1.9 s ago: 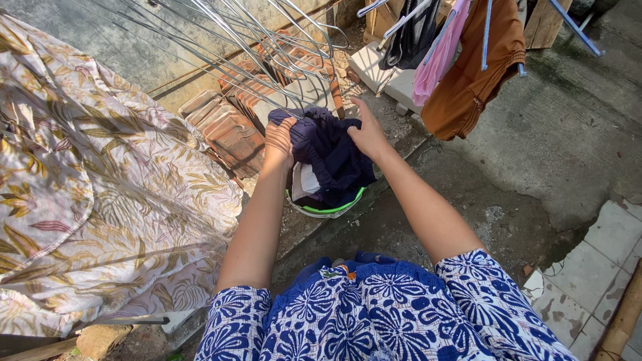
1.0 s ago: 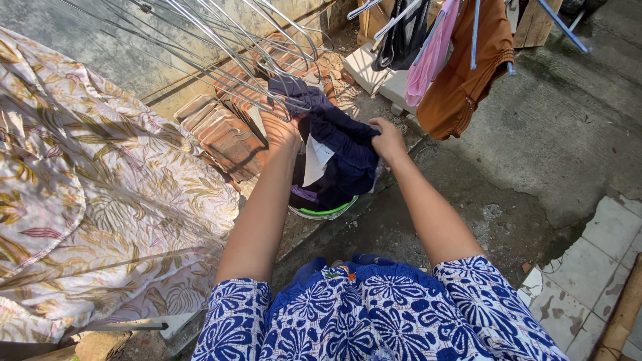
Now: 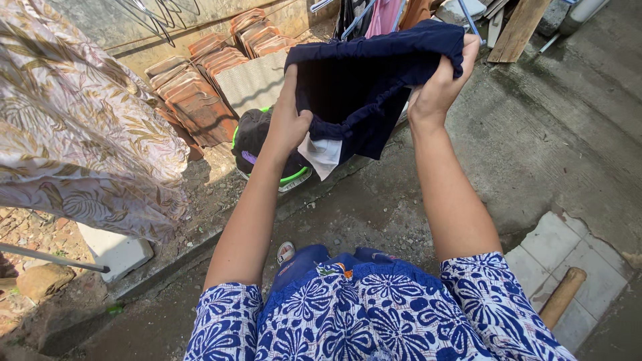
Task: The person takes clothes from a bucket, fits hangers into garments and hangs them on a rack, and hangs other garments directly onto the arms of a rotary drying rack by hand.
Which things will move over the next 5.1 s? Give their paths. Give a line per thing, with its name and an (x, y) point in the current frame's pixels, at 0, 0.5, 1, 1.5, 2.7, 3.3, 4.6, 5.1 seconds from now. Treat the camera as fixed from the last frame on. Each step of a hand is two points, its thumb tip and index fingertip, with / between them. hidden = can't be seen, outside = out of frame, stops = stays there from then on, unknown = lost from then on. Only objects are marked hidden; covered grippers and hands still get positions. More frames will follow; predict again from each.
navy trousers with white pockets: (366, 90) (267, 130) (182, 134) (169, 112) (180, 102) (193, 114) (254, 134) (285, 154)
wire hanger: hidden hidden hidden hidden outside outside (376, 105) (298, 99)
left hand: (299, 115)/(294, 71) (215, 118)/(184, 74) (138, 98)/(111, 38) (121, 63)/outside (126, 45)/outside (155, 71)/(127, 19) (240, 99)/(240, 48) (187, 93)/(208, 69)
right hand: (443, 48)/(443, 49) (315, 93)/(323, 84) (140, 2)/outside unknown

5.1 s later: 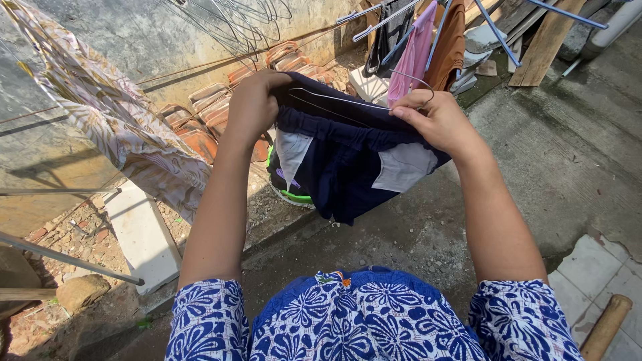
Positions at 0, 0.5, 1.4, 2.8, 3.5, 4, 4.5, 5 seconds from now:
navy trousers with white pockets: (351, 150) (363, 137) (349, 147) (231, 182) (85, 149) (95, 145) (127, 261) (127, 261)
wire hanger: (366, 102) (362, 89) (318, 70) (84, 122) outside outside outside hidden
left hand: (268, 96)/(288, 76) (285, 101)/(299, 74) (270, 81)/(268, 92) (56, 151)/(30, 131) outside outside outside (47, 110)/outside
right hand: (398, 107)/(395, 107) (355, 65)/(359, 59) (365, 181)/(360, 168) (134, 154)/(100, 152) outside outside outside (64, 105)/(35, 60)

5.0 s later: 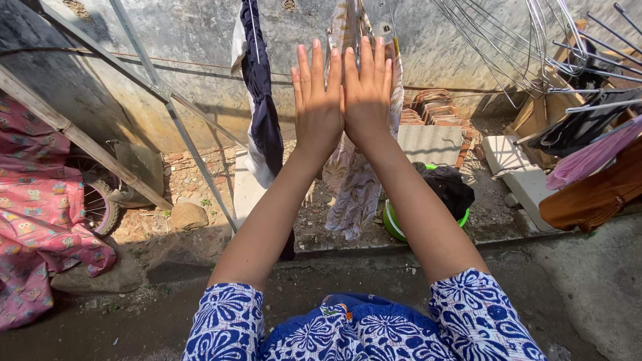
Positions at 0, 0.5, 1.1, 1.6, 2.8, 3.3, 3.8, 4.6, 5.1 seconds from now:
black garment: (447, 191) (447, 191) (447, 191) (447, 191) (548, 152) (555, 176) (528, 202) (586, 219) (575, 198)
left hand: (340, 88)/(329, 51) (433, 173)/(440, 148) (442, 207)/(438, 190) (428, 201)/(422, 189) (543, 157)/(550, 138) (536, 166)/(540, 149) (520, 165)/(527, 162) (580, 194)/(582, 183) (592, 125)/(607, 123)
right hand: (342, 87)/(351, 50) (433, 172)/(451, 144) (476, 207)/(486, 191) (476, 204)/(484, 193) (557, 159)/(560, 144) (597, 203)/(593, 180) (548, 219)/(608, 188) outside (619, 227)/outside

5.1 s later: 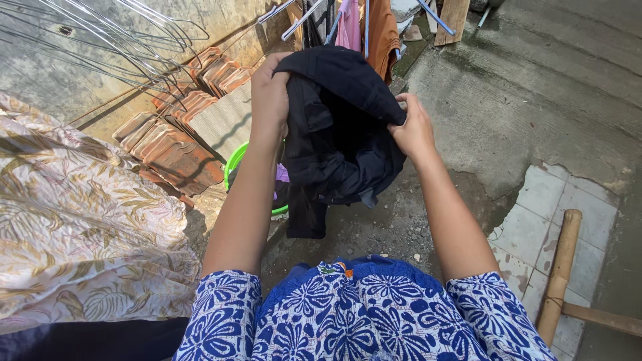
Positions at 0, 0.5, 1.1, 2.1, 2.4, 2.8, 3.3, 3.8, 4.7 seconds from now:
black garment: (339, 135) (351, 143) (344, 145) (356, 141) (339, 134) (344, 150) (349, 146) (320, 151) (337, 154)
left hand: (296, 70)/(304, 60) (292, 113)/(283, 88) (311, 92)/(336, 94) (323, 127)/(321, 125) (298, 103)/(304, 105) (318, 141)/(297, 109) (325, 118)/(315, 116) (287, 100)/(298, 102) (302, 134)/(279, 101)
right hand: (391, 125)/(395, 100) (387, 76)/(364, 76) (367, 135)/(372, 106) (381, 83)/(378, 87) (370, 94)/(379, 88) (366, 78)/(360, 86) (359, 81)/(355, 84) (336, 128)/(345, 125) (345, 96)/(339, 101)

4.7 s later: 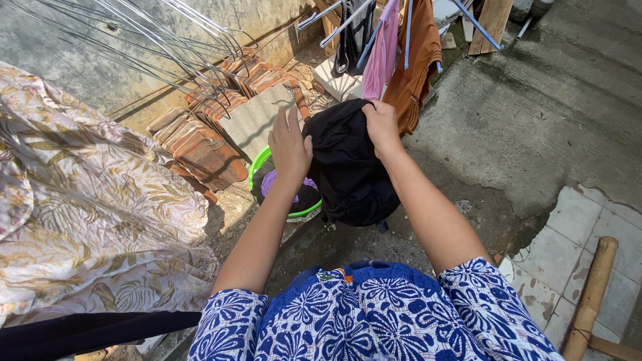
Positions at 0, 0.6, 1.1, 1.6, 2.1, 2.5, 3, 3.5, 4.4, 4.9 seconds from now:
black garment: (351, 163) (335, 157) (315, 160) (303, 163) (305, 154) (312, 151) (318, 162) (301, 162) (302, 151) (299, 156)
left hand: (318, 142)/(297, 108) (303, 103)/(299, 101) (300, 121)/(295, 112) (290, 139)/(274, 142) (264, 128)/(265, 130) (299, 135)/(271, 128) (299, 143)/(291, 135) (261, 115)/(266, 112) (280, 124)/(274, 115) (260, 111)/(261, 113)
right hand: (363, 107)/(357, 111) (344, 97)/(347, 105) (330, 107)/(321, 110) (316, 121)/(307, 124) (324, 122)/(325, 105) (312, 102)/(307, 107) (308, 107)/(303, 109) (291, 116)/(289, 109) (297, 81)/(288, 88) (282, 105)/(285, 100)

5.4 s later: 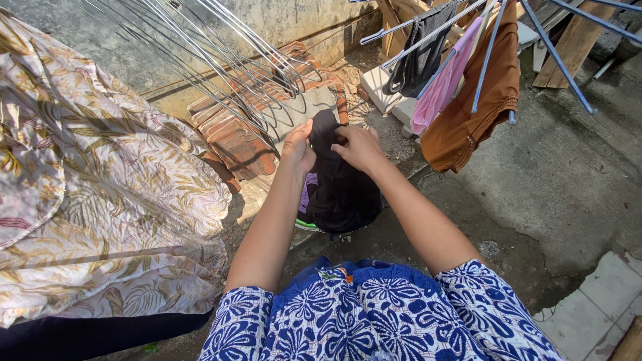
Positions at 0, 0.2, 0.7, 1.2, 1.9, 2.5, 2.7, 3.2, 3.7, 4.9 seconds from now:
left hand: (308, 123)/(316, 121) (318, 118)/(325, 117) (325, 145)/(319, 129) (322, 140)/(315, 135) (320, 137)/(299, 127) (315, 138)/(312, 130) (303, 143)/(300, 143) (305, 132)/(311, 132) (311, 142)/(312, 128) (303, 130)/(303, 139)
right hand: (336, 144)/(339, 141) (336, 141)/(341, 138) (355, 105)/(343, 110) (339, 122)/(337, 133) (329, 113)/(333, 117) (328, 116)/(335, 119) (344, 102)/(342, 106) (331, 121)/(332, 118) (336, 133)/(338, 126) (338, 135)/(340, 127)

